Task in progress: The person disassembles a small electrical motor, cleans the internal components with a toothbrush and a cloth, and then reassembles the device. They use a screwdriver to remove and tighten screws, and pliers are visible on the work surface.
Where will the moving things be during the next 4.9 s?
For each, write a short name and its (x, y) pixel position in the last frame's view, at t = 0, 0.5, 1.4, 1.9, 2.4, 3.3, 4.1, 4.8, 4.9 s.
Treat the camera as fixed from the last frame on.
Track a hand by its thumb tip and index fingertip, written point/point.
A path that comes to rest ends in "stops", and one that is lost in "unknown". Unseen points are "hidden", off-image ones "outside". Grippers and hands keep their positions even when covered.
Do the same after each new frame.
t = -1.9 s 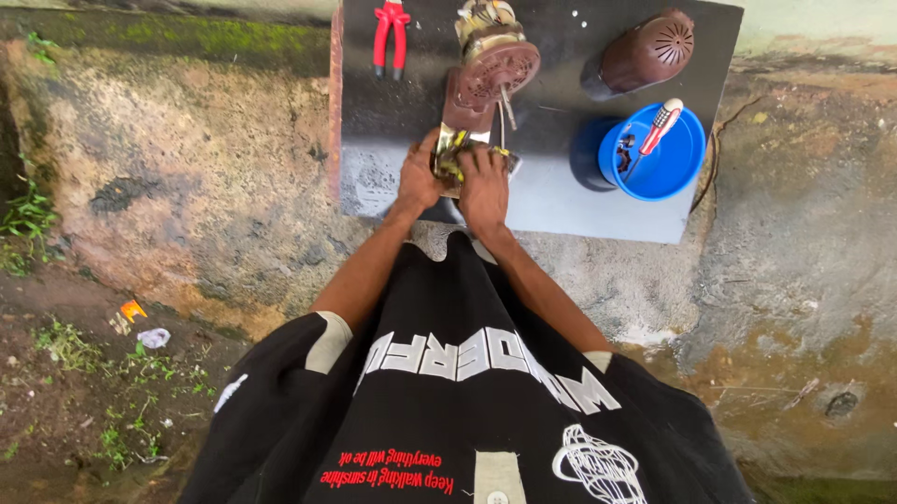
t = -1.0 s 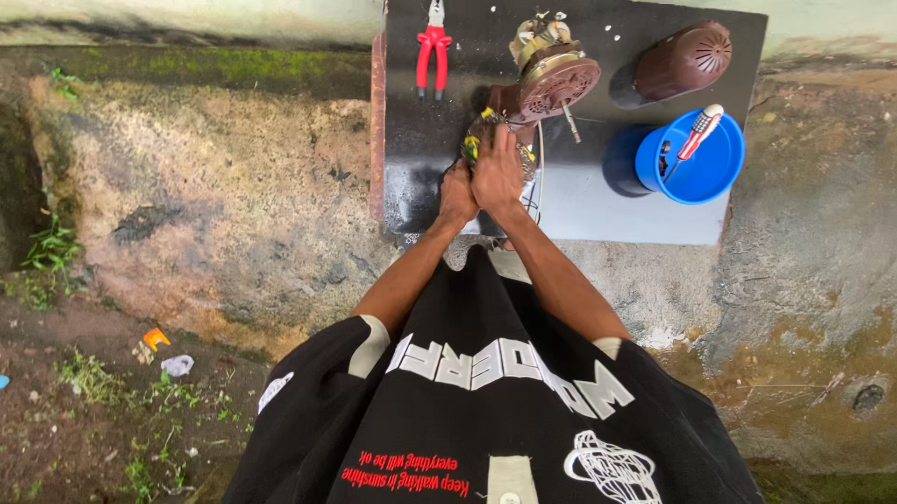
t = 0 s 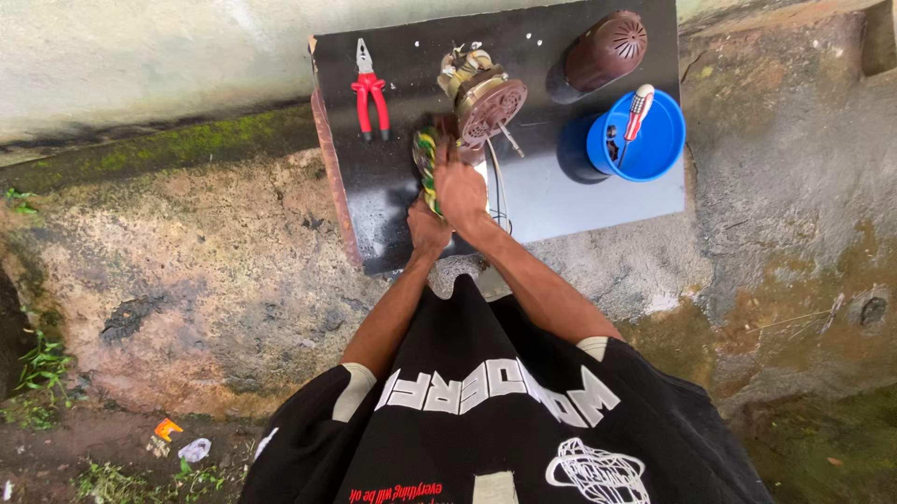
brown fan motor with stand and base: (474, 136) (469, 133) (467, 133) (478, 143) (479, 159) (481, 129) (476, 146) (468, 133) (468, 133)
green and yellow patterned cloth: (428, 161) (477, 185) (475, 161) (563, 108) (498, 93) (475, 171) (529, 119) (524, 128) (518, 134)
left hand: (456, 207)/(438, 191) (466, 213)/(427, 169) (472, 207)/(445, 145) (469, 157)/(441, 131) (479, 135)/(464, 119) (468, 121)/(465, 107) (471, 126)/(465, 104) (422, 150)/(404, 141) (406, 146)/(378, 135)
right hand: (449, 175)/(453, 141) (492, 177)/(489, 154) (486, 152)/(481, 120) (562, 130)/(575, 106) (513, 132)/(517, 106) (474, 164)/(468, 147) (537, 127)/(539, 108) (525, 137)/(546, 111) (521, 146)/(543, 114)

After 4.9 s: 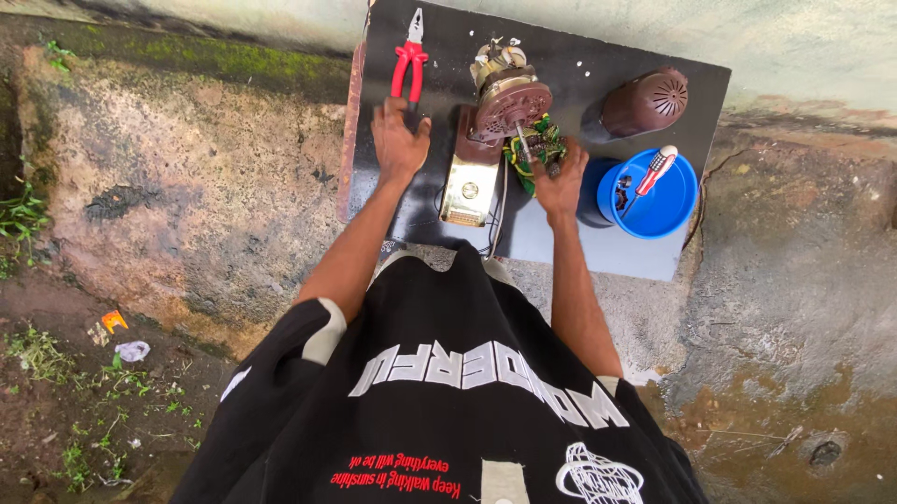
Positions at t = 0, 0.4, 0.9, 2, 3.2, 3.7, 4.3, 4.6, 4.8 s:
brown fan motor with stand and base: (486, 132) (486, 132) (486, 132) (486, 132) (502, 129) (476, 142) (476, 125) (484, 144) (478, 157)
green and yellow patterned cloth: (537, 150) (542, 154) (535, 160) (535, 160) (559, 145) (566, 137) (582, 123) stops
left hand: (428, 121)/(405, 101) (420, 114)/(402, 73) (410, 144)/(390, 105) (370, 168)/(366, 155) (516, 143)/(478, 102) (503, 147)/(481, 144) (481, 125)/(481, 102) (455, 113)/(478, 94) (443, 110)/(473, 94)
right hand: (536, 161)/(566, 138) (526, 191)/(541, 174) (422, 130)/(419, 111) (412, 56)/(409, 50) (515, 173)/(528, 152) (524, 172)/(533, 153) (541, 161)/(553, 123) (530, 165)/(560, 114) (524, 166)/(554, 114)

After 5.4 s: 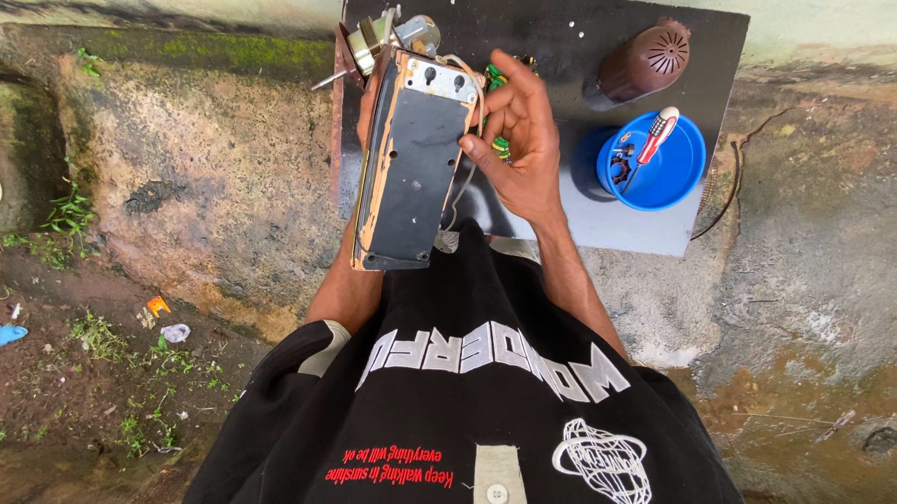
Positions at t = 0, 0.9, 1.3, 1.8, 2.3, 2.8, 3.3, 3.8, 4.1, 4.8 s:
brown fan motor with stand and base: (413, 147) (411, 137) (431, 147) (448, 144) (451, 134) (464, 142) (463, 131) (464, 137) (460, 139) (478, 129)
left hand: (385, 85)/(437, 73) (389, 91)/(436, 82) (421, 90)/(457, 84) (449, 87)/(486, 91) (447, 76)/(487, 85) (451, 82)/(467, 96) (479, 134)/(460, 62) (475, 154)/(458, 84) (471, 163)/(460, 98) (496, 141)/(488, 65)
right hand: (461, 137)/(491, 65) (487, 99)/(492, 67) (494, 121)/(487, 90) (488, 143)/(502, 99) (488, 124)/(502, 80) (488, 132)/(504, 87) (498, 109)/(507, 70) (437, 23)/outside (403, 29)/(395, 9) (551, 55)/(558, 38)

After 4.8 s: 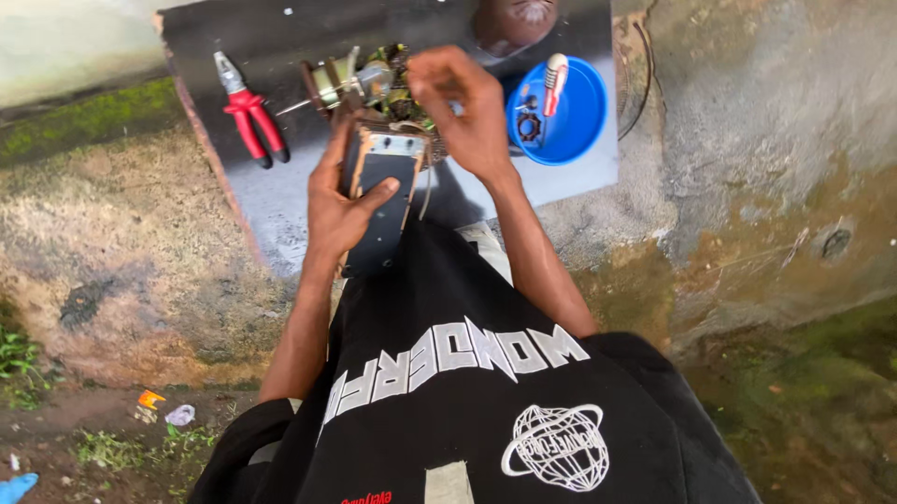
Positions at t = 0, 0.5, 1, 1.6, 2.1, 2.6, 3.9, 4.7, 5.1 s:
brown fan motor with stand and base: (376, 171) (416, 162) (424, 162) (417, 166) (408, 166) (369, 177) (366, 179) (378, 169) (378, 170)
left hand: (397, 185)/(355, 113) (429, 173)/(394, 104) (439, 169)/(400, 105) (434, 172)/(391, 108) (424, 169)/(380, 104) (395, 170)/(341, 104) (380, 153)/(342, 109) (375, 139)/(343, 103) (374, 139)/(340, 104)
right hand: (414, 86)/(414, 67) (557, 133)/(552, 106) (534, 130)/(533, 118) (534, 126)/(530, 121) (550, 112)/(545, 120) (387, 150)/(370, 127) (393, 116)/(399, 109) (528, 113)/(558, 71) (556, 84)/(568, 54)

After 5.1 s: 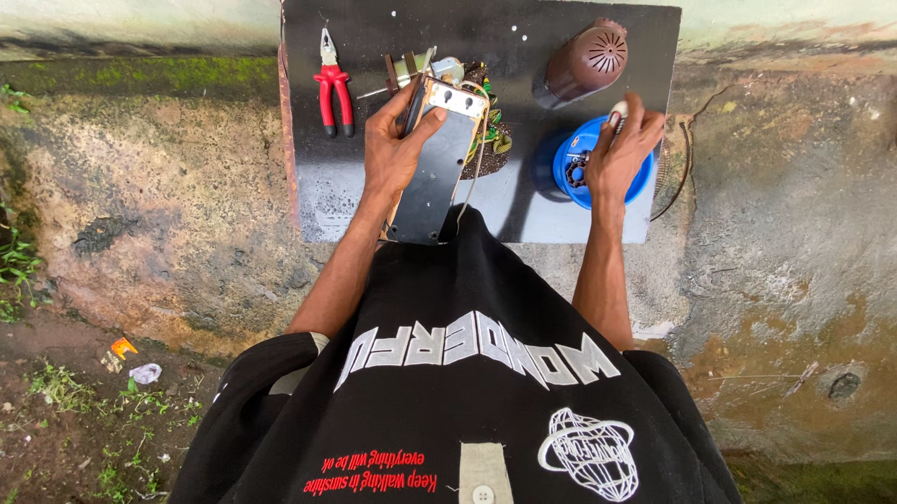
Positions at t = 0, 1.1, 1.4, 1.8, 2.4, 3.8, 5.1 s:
brown fan motor with stand and base: (437, 146) (426, 150) (428, 151) (435, 158) (441, 163) (452, 148) (457, 143)
stars-and-stripes screwdriver: (614, 126) (461, 115) (468, 115) (450, 115) (403, 125) (499, 121) (591, 142)
left hand: (444, 114)/(422, 80) (433, 134)/(418, 79) (435, 137)/(421, 80) (435, 133)/(424, 79) (433, 133)/(425, 83) (447, 134)/(431, 83) (456, 128)/(437, 80)
right hand: (611, 119)/(629, 93) (427, 105)/(441, 101) (434, 103)/(447, 99) (442, 102)/(455, 94) (445, 121)/(451, 92) (522, 99)/(534, 88) (593, 137)/(601, 136)

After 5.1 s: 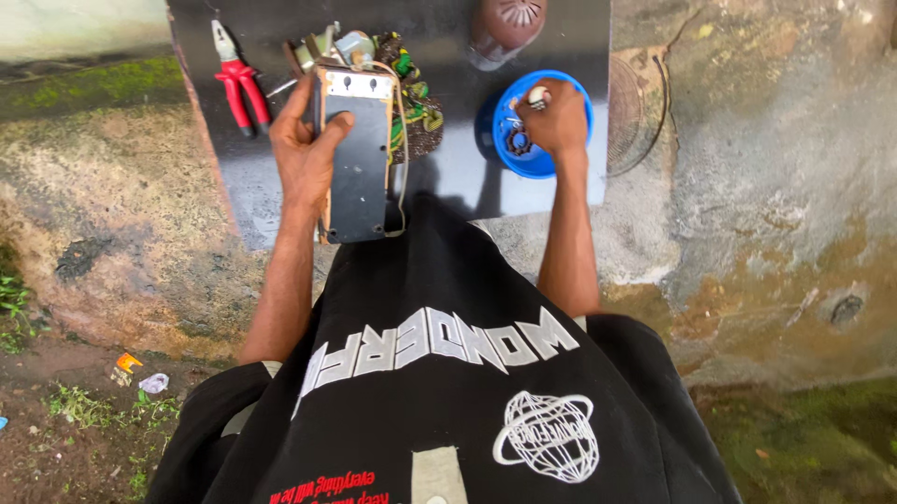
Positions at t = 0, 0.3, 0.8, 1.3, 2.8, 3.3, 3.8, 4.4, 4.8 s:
brown fan motor with stand and base: (355, 137) (348, 139) (343, 88) (339, 45) (312, 141) stops
stars-and-stripes screwdriver: (538, 99) (419, 63) hidden hidden (331, 48) (264, 76) (273, 71) (277, 77) (256, 100)
left hand: (348, 122)/(317, 72) (343, 119)/(317, 72) (346, 129)/(332, 118) (308, 123)/(294, 110) (298, 102)/(279, 71) (294, 95)/(277, 66) (299, 94)/(284, 67) (297, 90)/(283, 65) (293, 85)/(278, 59)
right hand: (515, 103)/(524, 100) (388, 79)/(400, 63) (278, 164)/(257, 133) (189, 176)/(160, 146) (288, 58)/(310, 23) (244, 50)/(279, 27) (260, 49)/(287, 24) (265, 60)/(294, 35) (261, 110)/(280, 78)

